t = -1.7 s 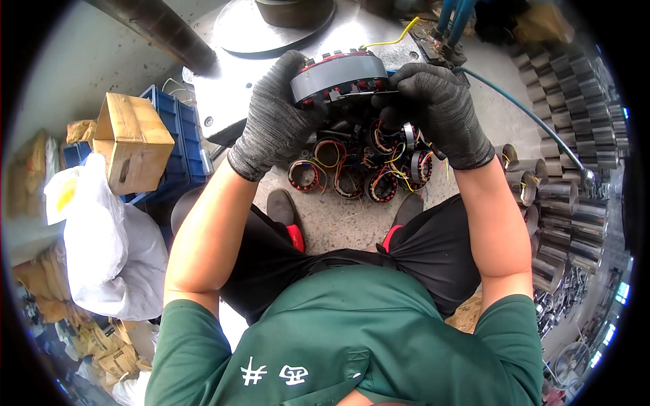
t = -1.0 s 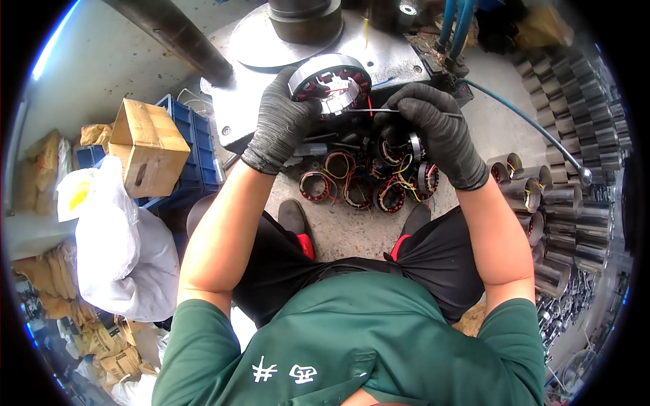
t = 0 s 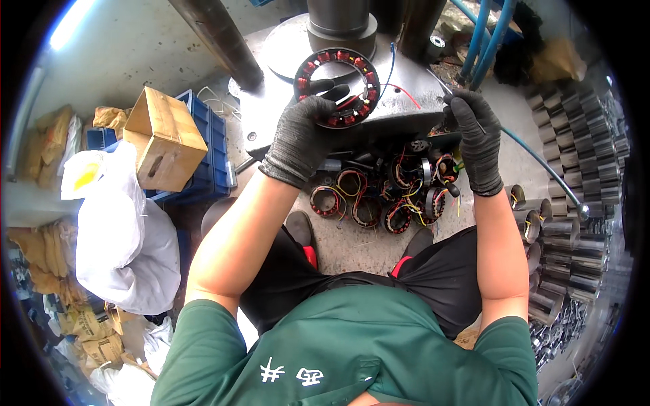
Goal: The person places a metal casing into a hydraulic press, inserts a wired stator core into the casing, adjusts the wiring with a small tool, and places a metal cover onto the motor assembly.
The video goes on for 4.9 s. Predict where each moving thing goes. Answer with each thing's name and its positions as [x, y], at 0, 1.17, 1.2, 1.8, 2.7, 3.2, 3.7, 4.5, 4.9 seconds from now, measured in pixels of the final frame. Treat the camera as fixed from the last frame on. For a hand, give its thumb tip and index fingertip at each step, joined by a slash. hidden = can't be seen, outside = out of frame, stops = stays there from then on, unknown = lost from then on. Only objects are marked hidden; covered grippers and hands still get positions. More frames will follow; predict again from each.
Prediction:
wired stator core: [337, 87] [344, 76] [352, 85] [414, 135] [409, 148] [412, 142] [436, 141] [413, 144] [410, 151]
thin metal pick tool: [443, 84] hidden hidden hidden [425, 76] stops
left hand: [332, 107]/[339, 84] [296, 88]/[342, 69] [310, 95]/[345, 71] [389, 134]/[371, 85] [400, 147]/[404, 125] [399, 138]/[394, 126] [400, 173]/[384, 80] [378, 125]/[375, 115] [374, 121]/[375, 117]
right hand: [455, 103]/[451, 94] [405, 114]/[411, 102] [409, 113]/[406, 103] [426, 130]/[411, 106] [450, 118]/[402, 114] [461, 117]/[401, 114] [485, 115]/[419, 103] [467, 128]/[405, 116] [421, 154]/[403, 137]

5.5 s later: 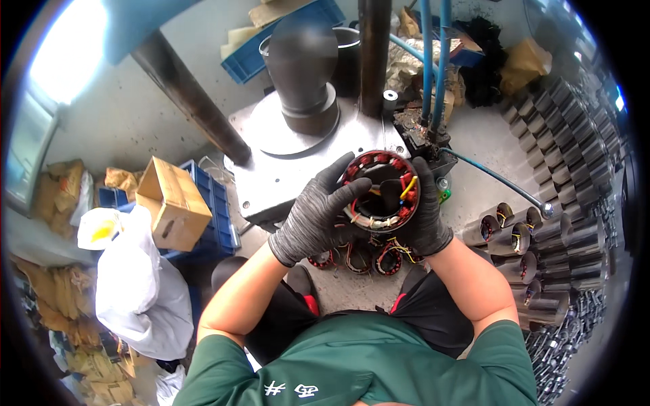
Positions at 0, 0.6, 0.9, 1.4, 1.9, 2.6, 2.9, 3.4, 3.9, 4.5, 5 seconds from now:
wired stator core: [381, 190] [328, 34] [285, 22] [297, 24] [295, 25] [286, 29] stops
white woven sack with red print: [241, 352] [241, 352] [241, 352] [241, 352] [241, 352] [241, 352] [241, 352] [241, 352] [230, 387] [227, 385] [228, 395]
left hand: [364, 232]/[374, 179] [316, 84]/[303, 50] [282, 46]/[269, 43] [288, 44]/[278, 44] [289, 52]/[273, 48] [288, 53]/[275, 51] [247, 71]/[234, 58] [237, 303]/[237, 301] [247, 364]/[242, 368] [234, 356]/[228, 356] [226, 374]/[220, 376]
right hand: [423, 156]/[371, 162] [421, 131]/[386, 140] [412, 132]/[380, 144] [400, 136]/[370, 152] [396, 139]/[366, 154] [385, 147]/[360, 163] [401, 152]/[380, 164] [393, 221]/[388, 216] [432, 206]/[434, 208] [445, 198]/[446, 200] [427, 204]/[428, 206]

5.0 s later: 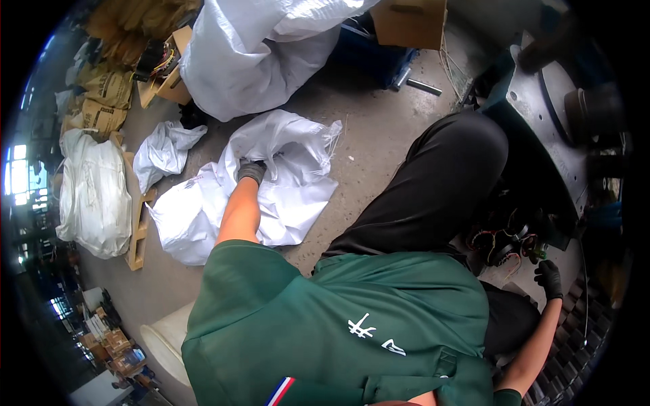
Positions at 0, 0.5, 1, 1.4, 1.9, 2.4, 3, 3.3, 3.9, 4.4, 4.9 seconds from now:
white woven sack with red print: [249, 188] [370, 210] [370, 210] [370, 210] [370, 210] [370, 210] [370, 210] [370, 210] [261, 197] [271, 189] [315, 170]
shiny cylindrical metal cover: hidden [349, 150] [583, 130] [539, 234] [524, 226] [459, 206] hidden hidden hidden hidden hidden
grey-white wrapping sheet: hidden [346, 150] [553, 107] [524, 227] [512, 221] [495, 143] [517, 199] [547, 178] [406, 86] [422, 88] [418, 91]
left hand: [257, 164]/[249, 161] [332, 135]/[330, 131] [571, 109]/[572, 81] [547, 241]/[548, 230] [496, 206]/[498, 195] [497, 166]/[496, 144] [508, 210]/[517, 200] [539, 171]/[534, 147] [186, 228]/[184, 228] [306, 161]/[306, 160] [255, 194]/[252, 194]
right hand: [537, 259]/[535, 259] [532, 267]/[533, 258] [575, 234]/[582, 208] [553, 252]/[550, 239] [540, 241]/[536, 234] [457, 229]/[453, 221] [532, 191]/[540, 179] [564, 159]/[547, 138] [395, 48]/[383, 49] [407, 52]/[401, 45] [405, 57]/[401, 48]

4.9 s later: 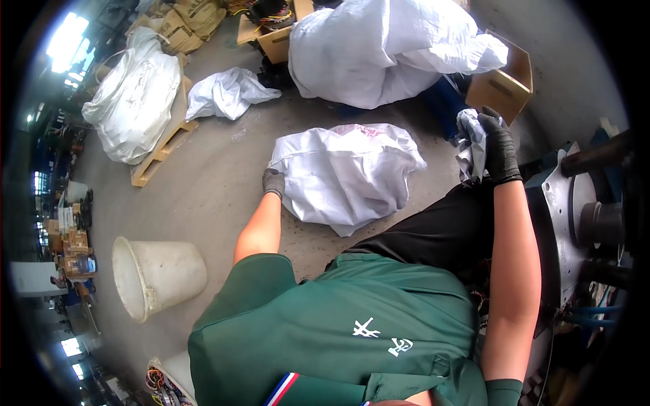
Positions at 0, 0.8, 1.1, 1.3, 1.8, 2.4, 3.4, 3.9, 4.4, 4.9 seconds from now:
white woven sack with red print: [345, 175] [360, 169] [358, 171] [370, 141] [304, 80] [300, 187] [296, 212] [303, 198] [312, 167] [439, 221]
shiny cylindrical metal cover: hidden hidden hidden hidden hidden hidden hidden hidden [441, 257] [473, 249]
grey-white wrapping sheet: [470, 145] [457, 155] [456, 146] [460, 135] [476, 130] [479, 133] [484, 160] stops
left hand: [283, 171]/[279, 170] [384, 170]/[370, 146] [354, 143]/[345, 140] [314, 54]/[331, 53] outside [234, 178]/[223, 176] [307, 210]/[305, 210] [325, 199]/[319, 179] [331, 207]/[329, 195] [537, 190]/[552, 182]
right hand: [482, 116]/[479, 107] [468, 127]/[472, 119] [480, 126]/[481, 120] [494, 119]/[494, 115] [518, 118]/[511, 118] [515, 132]/[515, 133] [460, 154]/[463, 147] [555, 209]/[553, 200] [443, 266]/[443, 270] [477, 266]/[479, 263]

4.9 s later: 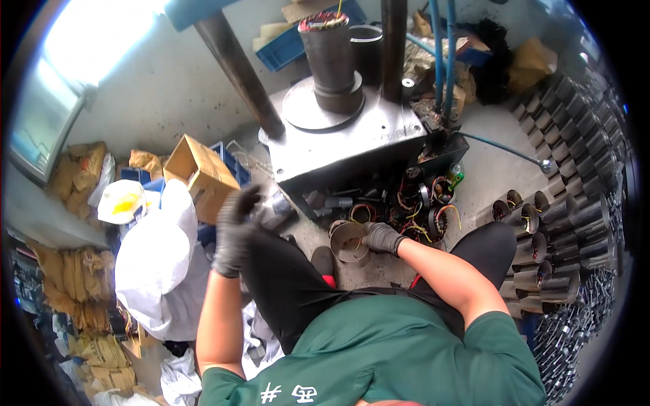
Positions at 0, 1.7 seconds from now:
shiny cylindrical metal cover: [349, 242] [285, 16]
left hand: [264, 210]/[259, 188] [259, 21]/[251, 26]
right hand: [366, 240]/[367, 233] [521, 83]/[534, 73]

